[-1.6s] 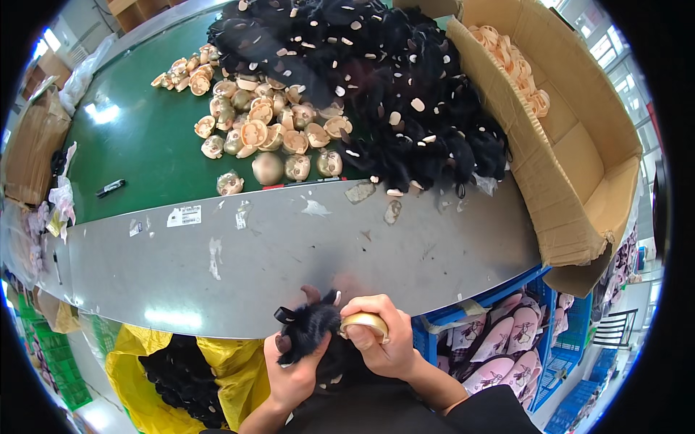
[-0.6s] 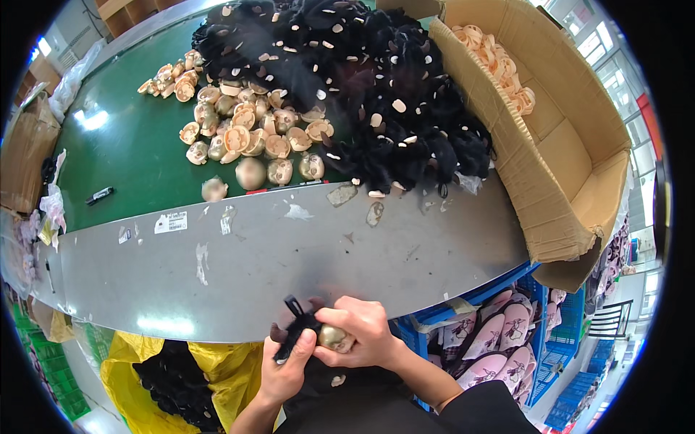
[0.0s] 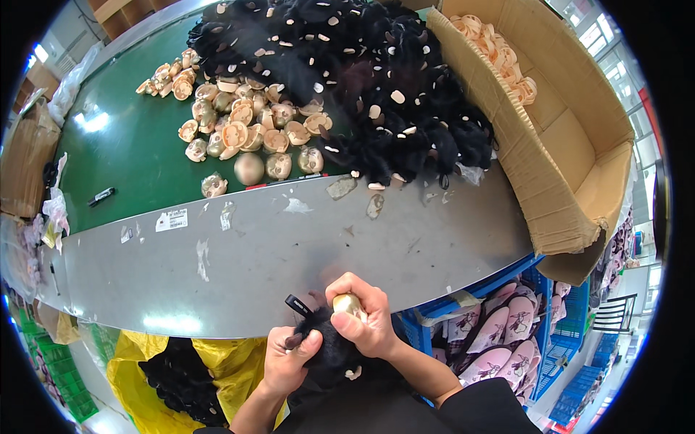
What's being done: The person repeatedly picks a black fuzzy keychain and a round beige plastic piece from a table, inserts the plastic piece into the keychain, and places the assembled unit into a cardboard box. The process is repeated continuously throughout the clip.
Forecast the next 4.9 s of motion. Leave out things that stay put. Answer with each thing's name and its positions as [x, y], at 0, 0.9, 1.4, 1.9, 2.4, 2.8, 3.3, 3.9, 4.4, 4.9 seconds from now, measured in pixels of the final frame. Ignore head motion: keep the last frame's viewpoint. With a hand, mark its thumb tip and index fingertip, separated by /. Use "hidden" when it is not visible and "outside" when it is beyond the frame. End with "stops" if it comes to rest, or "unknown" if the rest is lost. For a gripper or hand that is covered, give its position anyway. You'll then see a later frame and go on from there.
black fuzzy plush keychain: [325, 340] [308, 333] [316, 315] [324, 341] [306, 330] [298, 309] [300, 306] [323, 308] [305, 306] [299, 311]
gold round plastic doll face: [347, 307] [332, 292] [339, 283] [337, 297] [339, 305] [333, 313] [335, 314] [350, 295] [328, 296] [324, 309]
left hand: [312, 338]/[323, 340] [343, 358]/[317, 310] [343, 334]/[328, 299] [339, 365]/[340, 345] [330, 355]/[314, 320] [307, 316]/[305, 300] [309, 316]/[306, 294] [334, 313]/[328, 303] [315, 309]/[305, 298] [320, 313]/[311, 304]
right hand: [326, 319]/[330, 302] [322, 292]/[317, 295] [331, 283]/[326, 288] [328, 300]/[322, 301] [331, 313]/[319, 295] [328, 325]/[324, 288] [320, 321]/[328, 291] [331, 300]/[347, 269] [321, 287]/[319, 271] [316, 308]/[320, 282]

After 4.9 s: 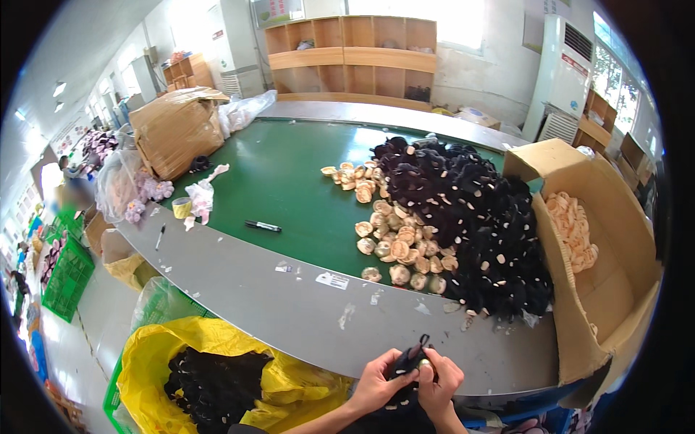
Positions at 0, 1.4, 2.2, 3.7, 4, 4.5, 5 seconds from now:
black fuzzy plush keychain: [405, 366] [403, 403] [409, 398] [424, 375] [408, 370] [414, 372] [413, 382]
beige plastic ring piece: hidden hidden hidden hidden hidden [584, 261] [447, 378]
left hand: [417, 371]/[411, 366] [397, 408]/[397, 394] [403, 404]/[398, 395] [417, 379]/[422, 351] [399, 372]/[402, 362] [409, 373]/[407, 362] [417, 391]/[414, 378]
right hand: [423, 362]/[427, 352] [393, 425]/[410, 409] [410, 399]/[422, 394] [592, 250]/[592, 248] [556, 285]/[561, 280] [582, 263]/[587, 260] [442, 388]/[444, 356]

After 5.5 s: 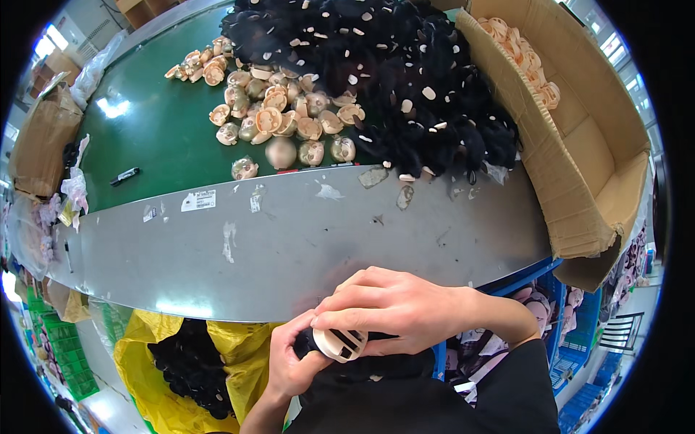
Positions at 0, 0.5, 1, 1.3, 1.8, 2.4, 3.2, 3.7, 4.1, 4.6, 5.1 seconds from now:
black fuzzy plush keychain: [307, 344] [309, 347] [311, 344] [308, 322] [317, 301] [334, 293] [340, 276] [183, 345] [197, 377] [211, 348] hidden
beige plastic ring piece: [339, 341] [338, 335] [341, 342] [336, 324] [339, 309] hidden hidden hidden hidden hidden hidden
left hand: [333, 350]/[337, 324] [339, 351]/[334, 326] [343, 331]/[312, 318] [314, 322]/[306, 297] [304, 306]/[309, 309] [341, 298]/[328, 300] [344, 294]/[332, 296] [163, 356]/[164, 349] [217, 368]/[197, 358] [232, 355]/[198, 346] [204, 356]/[200, 351]
right hand: [359, 349]/[317, 323] [361, 346]/[325, 327] [334, 316]/[340, 323] [334, 289]/[333, 301] [319, 314]/[360, 306] [352, 288]/[341, 277] [356, 237]/[355, 233] [379, 263]/[368, 254] [364, 254]/[357, 258] [314, 150]/[313, 140] [295, 163]/[291, 145]

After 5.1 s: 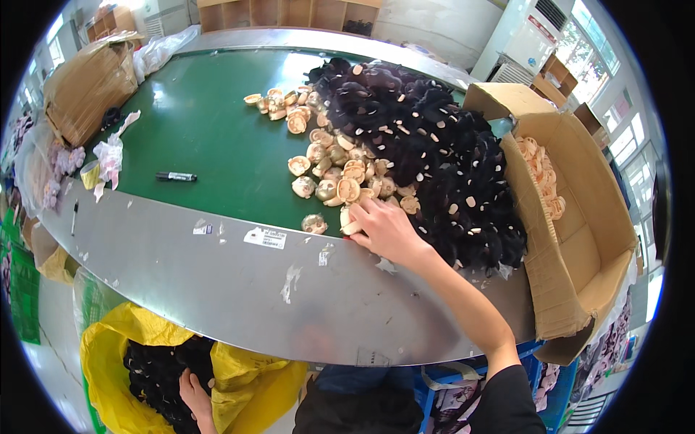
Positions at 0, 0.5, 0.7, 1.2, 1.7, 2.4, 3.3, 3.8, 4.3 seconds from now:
gold round plastic doll face: [351, 219] [417, 225] [435, 227] [474, 230] hidden hidden hidden hidden hidden
black fuzzy plush keychain: hidden hidden [434, 235] [426, 232] [389, 345] [390, 342] [389, 327] [390, 330] [398, 330]
left hand: [190, 376]/[186, 370] [311, 363]/[314, 367] [322, 352]/[323, 355] [317, 348]/[319, 354] [391, 347]/[381, 337] [386, 367]/[387, 346] unknown
right hand: [355, 232]/[357, 217] [406, 222]/[418, 219] [448, 209]/[444, 200] [435, 240]/[439, 234] [401, 349]/[398, 345] [395, 368]/[386, 353] [401, 338]/[396, 326] [401, 341]/[394, 331] [408, 341]/[403, 332]

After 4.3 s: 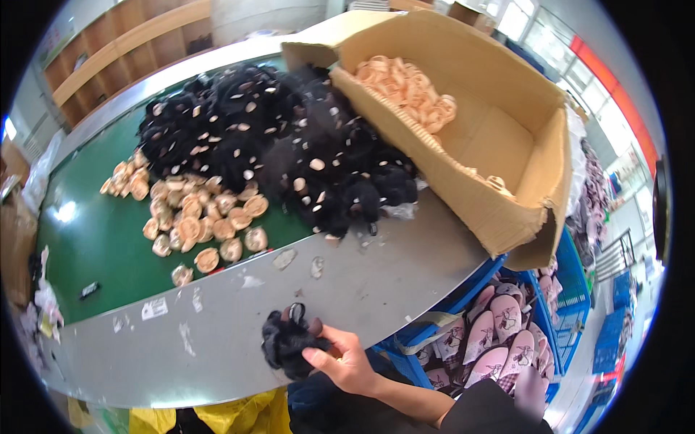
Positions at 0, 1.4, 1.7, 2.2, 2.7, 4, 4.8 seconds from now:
gold round plastic doll face: hidden [322, 368] [326, 372] [334, 367] [341, 361] [323, 380] [322, 377]
black fuzzy plush keychain: [291, 344] [281, 390] [289, 395] [303, 420] [283, 395] stops
right hand: [305, 352]/[302, 341] [291, 376]/[304, 374] [296, 382]/[304, 379] [304, 394]/[311, 393] [339, 365]/[327, 350] [313, 387]/[300, 370] [305, 383]/[304, 367]

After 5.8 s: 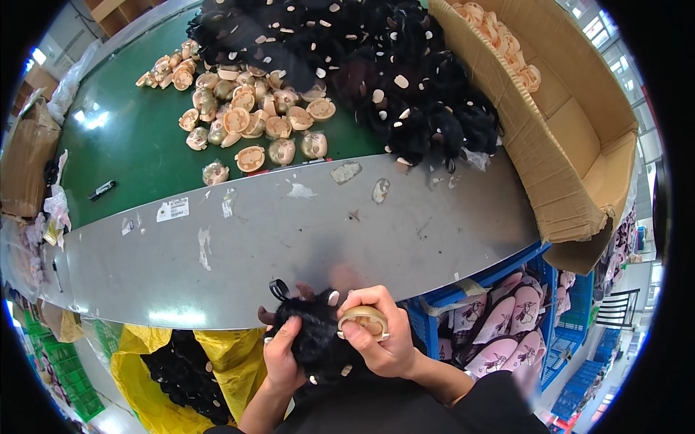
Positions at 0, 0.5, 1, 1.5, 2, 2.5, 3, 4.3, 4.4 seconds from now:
gold round plastic doll face: [363, 321] [359, 319] [344, 317] [347, 320] [359, 304] [369, 306] [366, 321] [364, 308] [364, 307]
black fuzzy plush keychain: [311, 334] [314, 334] [319, 313] [312, 322] [327, 330] [334, 333] [317, 317] [330, 304] [329, 303]
left hand: [292, 316]/[300, 283] [300, 318]/[307, 285] [321, 318]/[329, 303] [322, 318]/[328, 305] [321, 341]/[337, 310] [323, 348]/[340, 319] [329, 315]/[326, 287] [347, 319]/[330, 310] [348, 320]/[331, 310]
right hand: [342, 326]/[346, 306] [340, 321]/[346, 300] [329, 333]/[336, 288] [329, 330]/[337, 299] [351, 318]/[344, 292] [364, 323]/[355, 291] [361, 339]/[352, 299] [339, 312]/[358, 287] [339, 311]/[357, 285]

